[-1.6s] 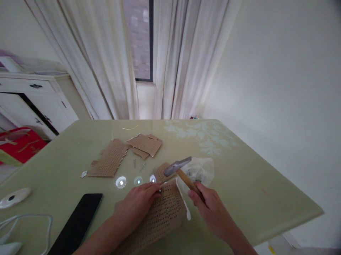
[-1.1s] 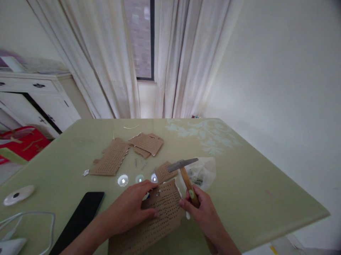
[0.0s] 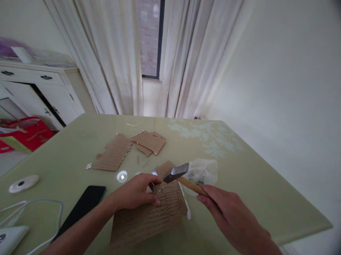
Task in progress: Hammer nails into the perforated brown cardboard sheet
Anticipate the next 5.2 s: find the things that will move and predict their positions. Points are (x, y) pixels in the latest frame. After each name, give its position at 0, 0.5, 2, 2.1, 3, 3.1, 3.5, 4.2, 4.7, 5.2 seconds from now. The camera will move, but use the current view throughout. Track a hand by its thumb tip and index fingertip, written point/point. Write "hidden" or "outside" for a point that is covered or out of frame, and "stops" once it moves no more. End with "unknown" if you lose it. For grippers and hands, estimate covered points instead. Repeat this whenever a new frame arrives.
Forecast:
wooden-handled hammer: (191, 186) (184, 191) (201, 191) (200, 191) (200, 193) (200, 193) (200, 193) (200, 193) (194, 192) (191, 192)
small steel nail: hidden hidden (156, 171) (156, 171) (166, 185) (166, 185) (165, 185) (165, 188) stops
left hand: (158, 202)/(163, 188) (159, 201)/(162, 190) (155, 168)/(152, 168) (156, 169)/(154, 166) (165, 186)/(165, 190) (165, 186)/(165, 190) (163, 187)/(165, 190) (163, 188)/(166, 193) stops
right hand: (197, 196)/(196, 201) (191, 199)/(190, 203) (205, 199)/(198, 208) (204, 200)/(198, 208) (203, 200)/(197, 208) (203, 200)/(197, 208) (203, 199)/(197, 207) (202, 200)/(196, 209) (200, 203)/(204, 213) (197, 202)/(198, 208)

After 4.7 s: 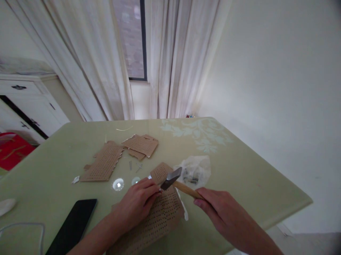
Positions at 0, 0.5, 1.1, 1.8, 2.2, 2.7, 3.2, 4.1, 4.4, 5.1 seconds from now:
wooden-handled hammer: (188, 190) (185, 191) (186, 190) (181, 191) (180, 194) (195, 189) stops
small steel nail: hidden hidden hidden hidden hidden hidden (142, 163) (163, 187) stops
left hand: (157, 191)/(161, 196) (157, 192)/(161, 198) (158, 203)/(162, 186) (160, 209)/(158, 192) (160, 209)/(158, 192) (139, 166)/(143, 167) (139, 162)/(141, 165) (161, 189)/(163, 193) stops
right hand: (193, 200)/(198, 209) (191, 200)/(192, 206) (192, 199)/(195, 207) (189, 199)/(190, 204) (186, 202)/(190, 210) (198, 197)/(193, 206) stops

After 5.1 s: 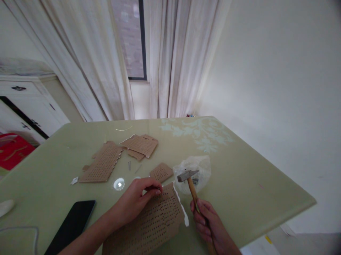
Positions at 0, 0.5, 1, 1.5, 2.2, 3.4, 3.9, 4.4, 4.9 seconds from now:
wooden-handled hammer: (193, 191) (194, 191) (185, 193) (184, 196) (181, 196) (191, 191) (192, 191) (192, 192) (197, 194)
small steel nail: (161, 189) (163, 194) (162, 195) (161, 196) hidden hidden hidden hidden hidden
small steel nail: (138, 169) (138, 169) (138, 169) (138, 169) (138, 169) (147, 168) (165, 192) (166, 194) (165, 195)
left hand: (160, 189)/(162, 194) (161, 192)/(165, 197) (158, 193)/(164, 199) (159, 195)/(164, 202) (155, 214)/(160, 192) (145, 170)/(147, 171) (163, 193)/(165, 196) (162, 195)/(165, 198) (162, 195)/(167, 199)
right hand: (197, 200)/(192, 209) (198, 199)/(193, 208) (193, 201)/(195, 210) (192, 204)/(192, 211) (188, 203)/(189, 210) (195, 199)/(190, 208) (196, 198)/(190, 208) (196, 199)/(190, 208) (200, 203)/(201, 215)

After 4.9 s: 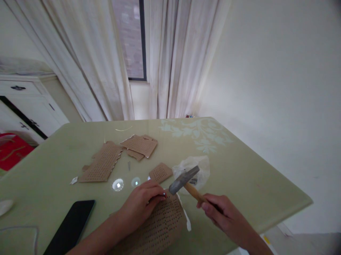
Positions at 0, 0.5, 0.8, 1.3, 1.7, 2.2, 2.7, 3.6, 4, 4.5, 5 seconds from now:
wooden-handled hammer: (196, 193) (192, 194) (191, 197) (185, 203) (188, 197) (199, 192) stops
small steel nail: (129, 166) (129, 166) (129, 166) (129, 166) (129, 166) (132, 169) (135, 172) (166, 192) (166, 194) stops
left hand: (161, 195)/(167, 199) (160, 196)/(166, 202) (160, 197)/(167, 201) (159, 217)/(161, 203) (160, 220)/(165, 200) (130, 162)/(126, 164) (135, 172)/(133, 168) (165, 193)/(166, 196) (164, 195)/(166, 199) (163, 194)/(165, 198) (164, 195)/(167, 201)
right hand: (199, 202)/(200, 215) (198, 204)/(198, 211) (200, 206)/(199, 211) (194, 211)/(195, 216) (192, 206)/(198, 221) (202, 201)/(195, 208) (200, 201)/(194, 209) (201, 201)/(194, 209) (201, 202)/(194, 210) (201, 201)/(194, 209) (201, 205)/(201, 215)

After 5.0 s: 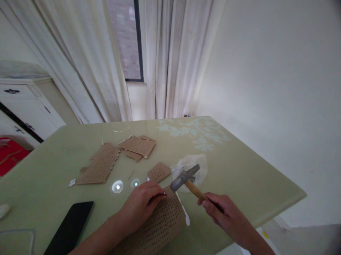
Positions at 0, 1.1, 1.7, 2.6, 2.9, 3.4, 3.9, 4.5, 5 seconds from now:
wooden-handled hammer: (197, 191) (186, 198) (192, 191) (198, 188) (199, 188) (197, 189) (189, 194) (194, 193) (186, 200)
small steel nail: hidden hidden hidden (165, 187) (167, 190) (168, 192) (167, 195) (167, 197) hidden
left hand: (163, 194)/(166, 199) (162, 210)/(162, 197) (158, 197)/(158, 192) (166, 188)/(167, 190) (167, 191)/(167, 193) (166, 192)/(168, 196) (164, 195)/(167, 203) (165, 209)/(166, 187) (163, 209)/(160, 202)
right hand: (199, 201)/(199, 211) (194, 208)/(194, 212) (195, 197)/(191, 205) (201, 195)/(194, 201) (201, 195)/(194, 202) (200, 195)/(193, 203) (199, 202)/(199, 210) (201, 204)/(200, 212) (194, 208)/(194, 215)

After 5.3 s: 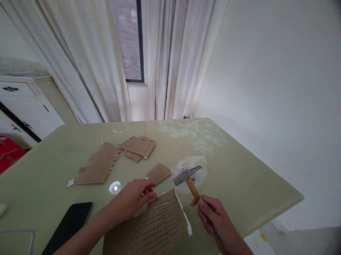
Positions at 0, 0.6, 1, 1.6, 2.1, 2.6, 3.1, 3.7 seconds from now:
wooden-handled hammer: (194, 191) (200, 190) (199, 190) (198, 192) (198, 192) (198, 196) (195, 205) (192, 206)
small steel nail: hidden (140, 182) (167, 188) (172, 196) (173, 197) (173, 198) (173, 201) hidden
left hand: (154, 193)/(155, 192) (136, 183)/(136, 186) (164, 188)/(166, 189) (168, 197)/(170, 204) (166, 196)/(170, 202) (169, 200)/(173, 207) (168, 201)/(173, 208) (167, 216)/(168, 202)
right hand: (198, 197)/(192, 205) (202, 197)/(195, 203) (201, 198)/(194, 204) (201, 198)/(194, 205) (201, 199)/(193, 206) (206, 206)/(208, 219) (204, 215)/(200, 216) (202, 216)/(198, 217)

